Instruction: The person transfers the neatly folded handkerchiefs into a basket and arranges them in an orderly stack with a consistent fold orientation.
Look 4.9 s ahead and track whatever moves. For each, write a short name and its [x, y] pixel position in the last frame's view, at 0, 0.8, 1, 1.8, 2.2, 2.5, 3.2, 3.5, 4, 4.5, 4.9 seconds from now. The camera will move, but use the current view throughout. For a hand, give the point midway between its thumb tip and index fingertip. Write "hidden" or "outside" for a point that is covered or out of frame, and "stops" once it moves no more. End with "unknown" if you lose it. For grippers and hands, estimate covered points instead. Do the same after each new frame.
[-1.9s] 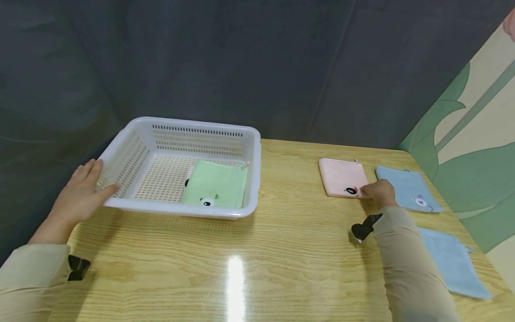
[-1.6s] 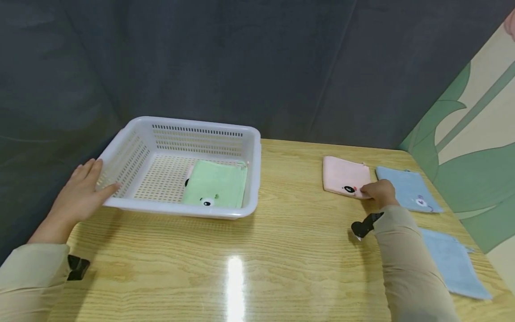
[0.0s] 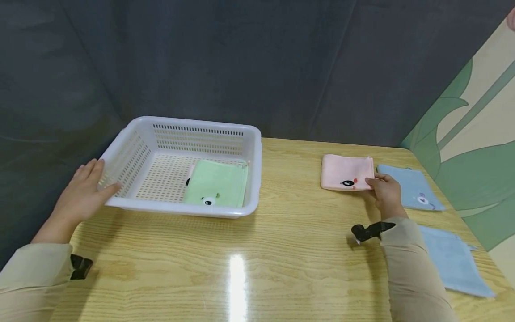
pink handkerchief with cartoon face: [348, 173] [347, 170] [347, 170] [345, 166] [338, 164] [333, 163] [321, 160] [315, 157] [304, 155] [295, 152] [288, 149]
right hand: [374, 175] [371, 167] [372, 166] [369, 160] [362, 157] [359, 156] [347, 153] [342, 149] [331, 147] [325, 143] [317, 140]

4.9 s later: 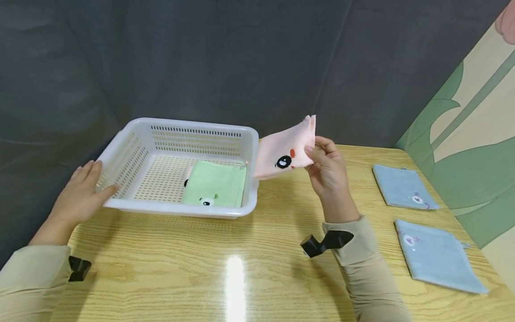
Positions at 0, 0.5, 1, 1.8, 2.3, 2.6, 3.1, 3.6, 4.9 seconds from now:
pink handkerchief with cartoon face: [285, 150] [273, 150] [261, 153] [244, 157] [232, 161] [228, 163] [223, 164] [215, 167] [202, 171]
right hand: [314, 141] [302, 142] [290, 145] [271, 147] [259, 151] [255, 152] [247, 153] [239, 153] [219, 157]

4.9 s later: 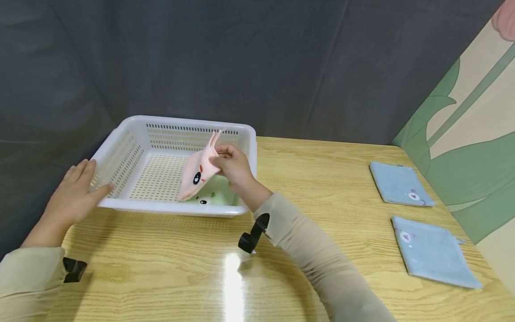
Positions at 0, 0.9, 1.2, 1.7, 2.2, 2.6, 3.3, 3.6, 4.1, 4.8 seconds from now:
pink handkerchief with cartoon face: [199, 170] [205, 175] [205, 177] [209, 180] stops
right hand: [216, 155] [229, 169] [233, 170] [238, 173] [246, 174] [254, 175] [272, 178] [283, 180] [310, 185] [343, 196]

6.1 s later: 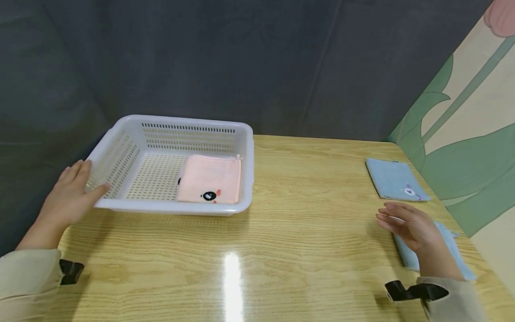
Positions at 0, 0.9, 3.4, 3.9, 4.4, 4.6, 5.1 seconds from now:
blue handkerchief with embroidered face: [447, 248] [447, 248] hidden hidden [418, 232] [417, 228] [407, 217]
right hand: [394, 206] [433, 215] unknown

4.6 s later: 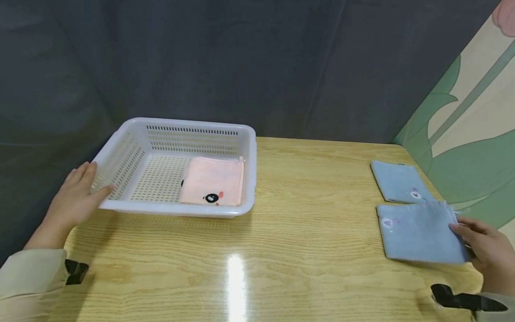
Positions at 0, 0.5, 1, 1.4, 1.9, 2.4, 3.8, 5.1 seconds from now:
blue handkerchief with embroidered face: [421, 233] [412, 221] [396, 205] [381, 199] [366, 195] [347, 192] [311, 166] [260, 159]
right hand: [455, 218] [447, 206] [429, 193] [413, 187] [396, 179] [376, 176] [342, 148] [290, 141]

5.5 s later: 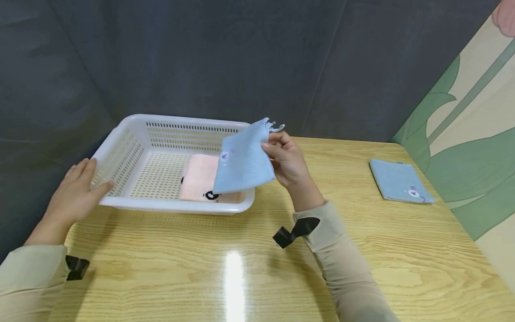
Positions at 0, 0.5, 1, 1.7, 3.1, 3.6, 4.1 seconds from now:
blue handkerchief with embroidered face: [244, 160] [227, 166] [212, 168] [201, 168] [205, 176] stops
right hand: [271, 142] [251, 146] [236, 147] [223, 147] [236, 164] [240, 165] [242, 167]

